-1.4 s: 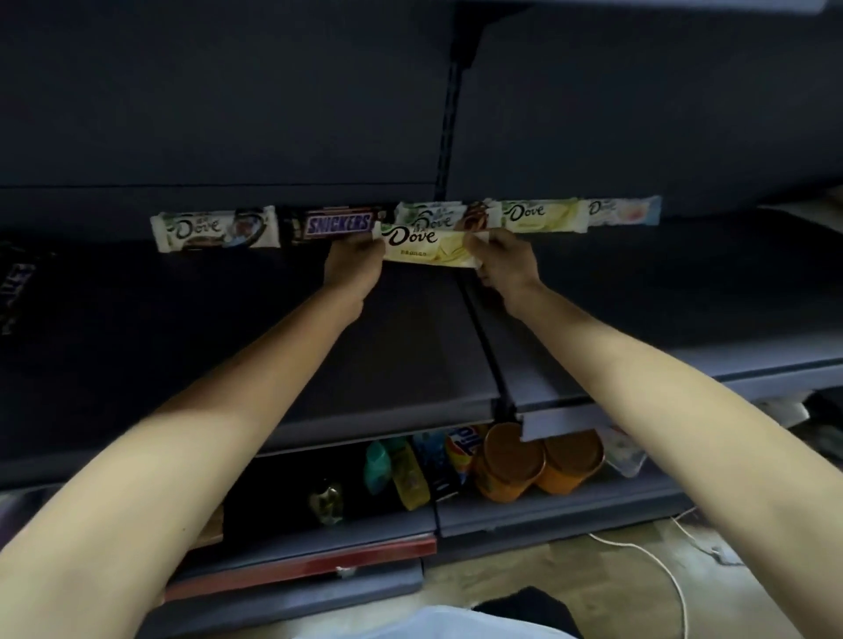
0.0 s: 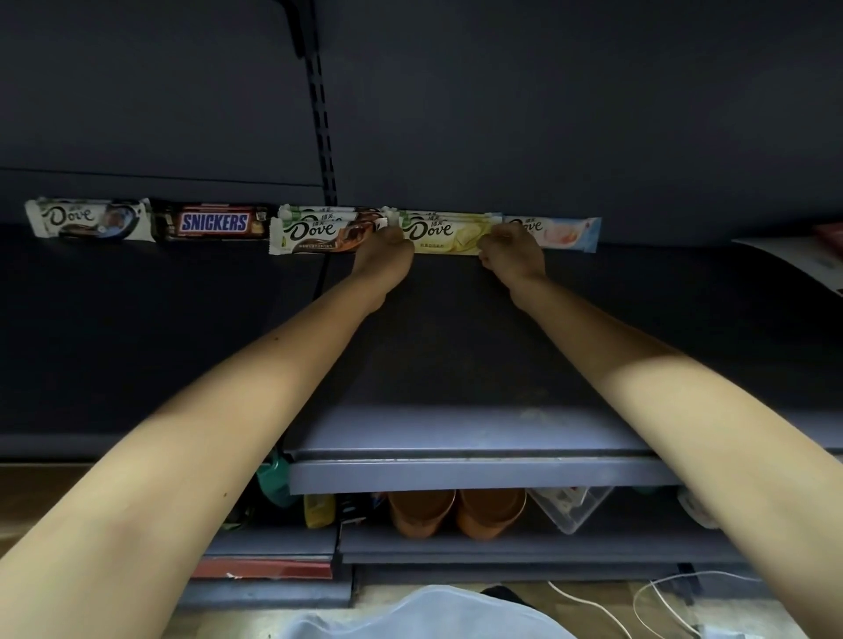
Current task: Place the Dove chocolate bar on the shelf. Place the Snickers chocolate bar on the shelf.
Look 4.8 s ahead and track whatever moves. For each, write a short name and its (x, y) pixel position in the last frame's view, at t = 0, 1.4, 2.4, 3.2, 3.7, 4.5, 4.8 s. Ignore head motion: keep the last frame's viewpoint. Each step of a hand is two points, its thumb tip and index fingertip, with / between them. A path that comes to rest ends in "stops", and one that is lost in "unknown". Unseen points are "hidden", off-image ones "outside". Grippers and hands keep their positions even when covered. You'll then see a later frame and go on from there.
yellow Dove chocolate bar: (445, 235) (327, 238) stops
Snickers bar with English logo: hidden outside outside outside outside (28, 260) (102, 257)
left hand: (406, 245)/(414, 241) outside outside outside outside (24, 248)/(9, 254) (61, 241)/(72, 238)
right hand: (478, 237)/(482, 232) outside outside outside outside (96, 264)/(139, 245) (181, 249)/(193, 246)

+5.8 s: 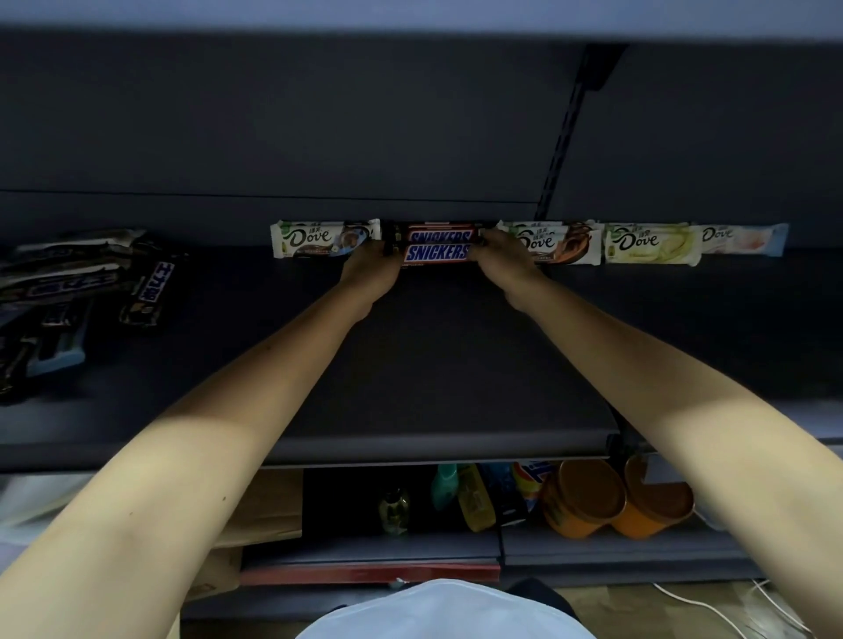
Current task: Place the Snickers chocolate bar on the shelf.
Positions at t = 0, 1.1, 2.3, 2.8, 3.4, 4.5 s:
Snickers bar with Chinese logo: (150, 290) (150, 290) (150, 290) (150, 290) (155, 284) (227, 281)
left hand: (403, 246)/(407, 254) (411, 246)/(400, 229) (275, 273)/(282, 240) (114, 319)/(129, 297) (164, 312)/(140, 298) (172, 282)/(146, 261)
right hand: (466, 245)/(466, 232) (471, 251)/(473, 232) (305, 275)/(301, 254) (159, 314)/(151, 293) (216, 301)/(202, 288) (222, 287)/(219, 239)

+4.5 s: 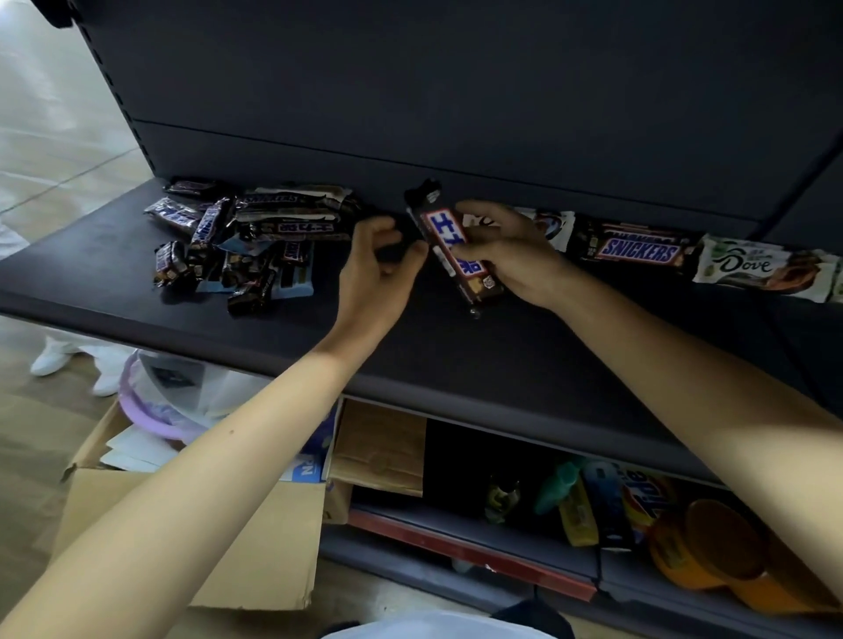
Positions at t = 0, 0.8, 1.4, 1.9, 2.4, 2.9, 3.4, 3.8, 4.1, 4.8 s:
Snickers bar with Chinese logo: (454, 248) (487, 251) (602, 286) (635, 277) (637, 263) stops
left hand: (421, 240)/(400, 217) (436, 236)/(431, 233) (556, 261)/(566, 266) (606, 265)/(608, 270) (610, 254)/(613, 261) (621, 251)/(612, 250) (605, 262)/(588, 240) (510, 253)/(511, 232) (385, 252)/(395, 237) (283, 240)/(267, 208)
right hand: (451, 252)/(450, 208) (545, 232)/(535, 242) (674, 284)/(666, 279) (687, 274)/(681, 268) (673, 266)/(666, 258) (673, 265)/(670, 257) (665, 275)/(667, 245) (529, 266)/(512, 256) (402, 268)/(391, 253) (330, 265)/(328, 251)

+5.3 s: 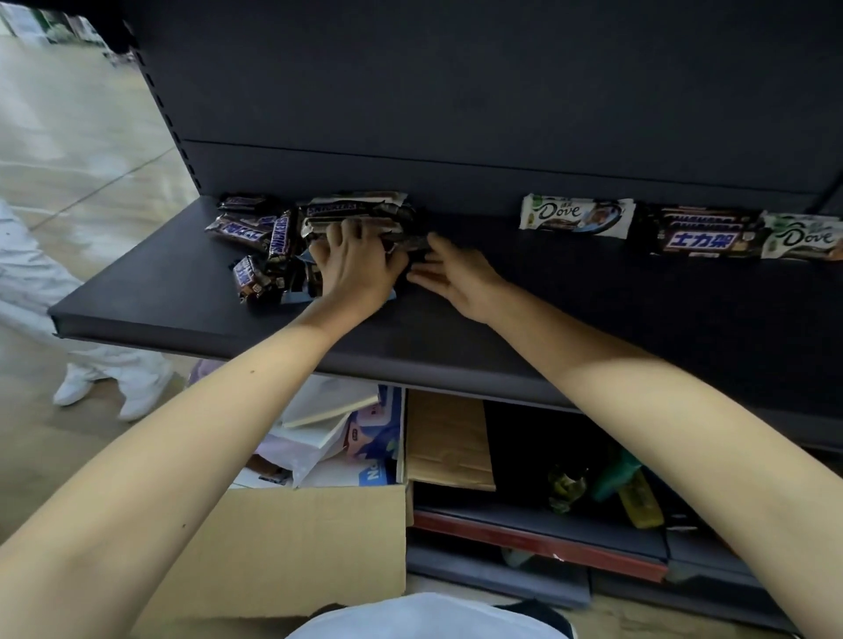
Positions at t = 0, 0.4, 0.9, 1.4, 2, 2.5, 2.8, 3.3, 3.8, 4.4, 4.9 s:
Snickers bar with Chinese logo: (395, 245) (461, 230) (519, 254) (618, 256) (711, 258) (705, 261) (698, 256) (696, 250) (694, 248) (697, 247) (702, 247)
left hand: (400, 244)/(372, 222) (423, 246)/(405, 220) (498, 217)/(481, 203) (585, 233)/(579, 229) (674, 237)/(675, 246) (694, 239)/(680, 232) (688, 251)/(667, 236) (671, 236)/(659, 220) (662, 236)/(654, 219) (685, 231)/(657, 218) (643, 243)/(640, 222)
right hand: (426, 236)/(418, 249) (454, 228)/(449, 220) (525, 252)/(511, 243) (688, 244)/(681, 243) (795, 246)/(779, 256) (769, 241)/(749, 243) (765, 236)/(749, 233) (762, 247)/(747, 243) (754, 252)/(743, 250) (751, 253)/(737, 256) (706, 257)/(688, 245)

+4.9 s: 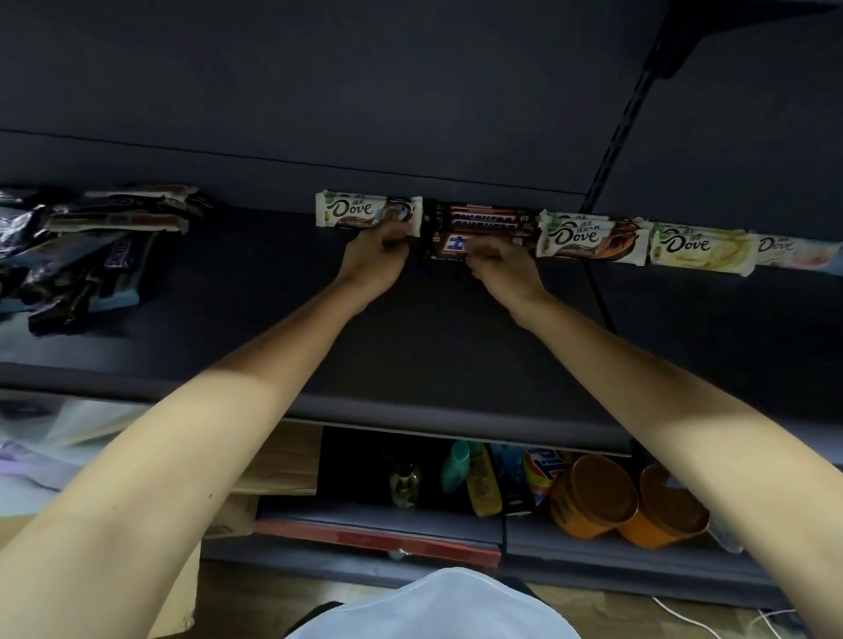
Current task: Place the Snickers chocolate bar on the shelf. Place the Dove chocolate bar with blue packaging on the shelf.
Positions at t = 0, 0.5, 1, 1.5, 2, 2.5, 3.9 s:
blue and pink Dove chocolate bar: (63, 250) (63, 250) (63, 250) (73, 240) (194, 262) (254, 269) (632, 290)
left hand: (405, 243)/(411, 221) (189, 262)/(211, 243) (39, 256)/(2, 225) (58, 240)/(55, 233) (177, 305)/(191, 278) (211, 241)/(212, 250) (589, 267)/(575, 259)
right hand: (469, 256)/(459, 244) (257, 262)/(244, 253) (138, 266)/(130, 260) (146, 260)/(136, 262) (193, 268)/(179, 258) (250, 271)/(244, 248) (711, 277)/(702, 286)

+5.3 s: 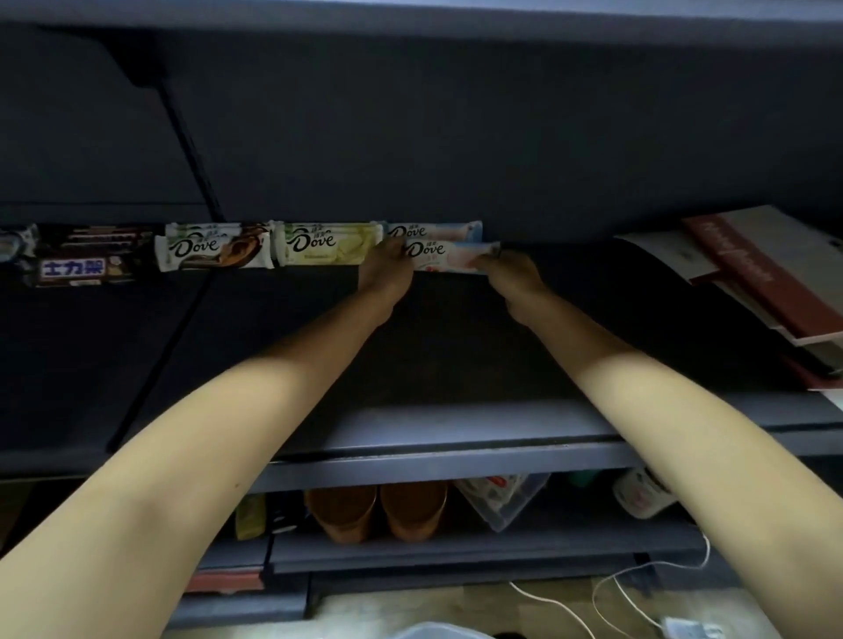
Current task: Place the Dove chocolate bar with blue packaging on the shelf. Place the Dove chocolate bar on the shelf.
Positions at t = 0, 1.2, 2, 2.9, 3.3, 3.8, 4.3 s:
blue and pink Dove chocolate bar: (448, 257) (437, 235) (424, 239) (411, 245) hidden hidden hidden
left hand: (401, 247)/(414, 239) (416, 256)/(400, 224) (405, 281)/(403, 262) (80, 301)/(90, 279) outside outside outside
right hand: (463, 254)/(480, 252) (469, 242)/(472, 222) (452, 257)/(445, 236) (141, 305)/(134, 306) outside outside outside

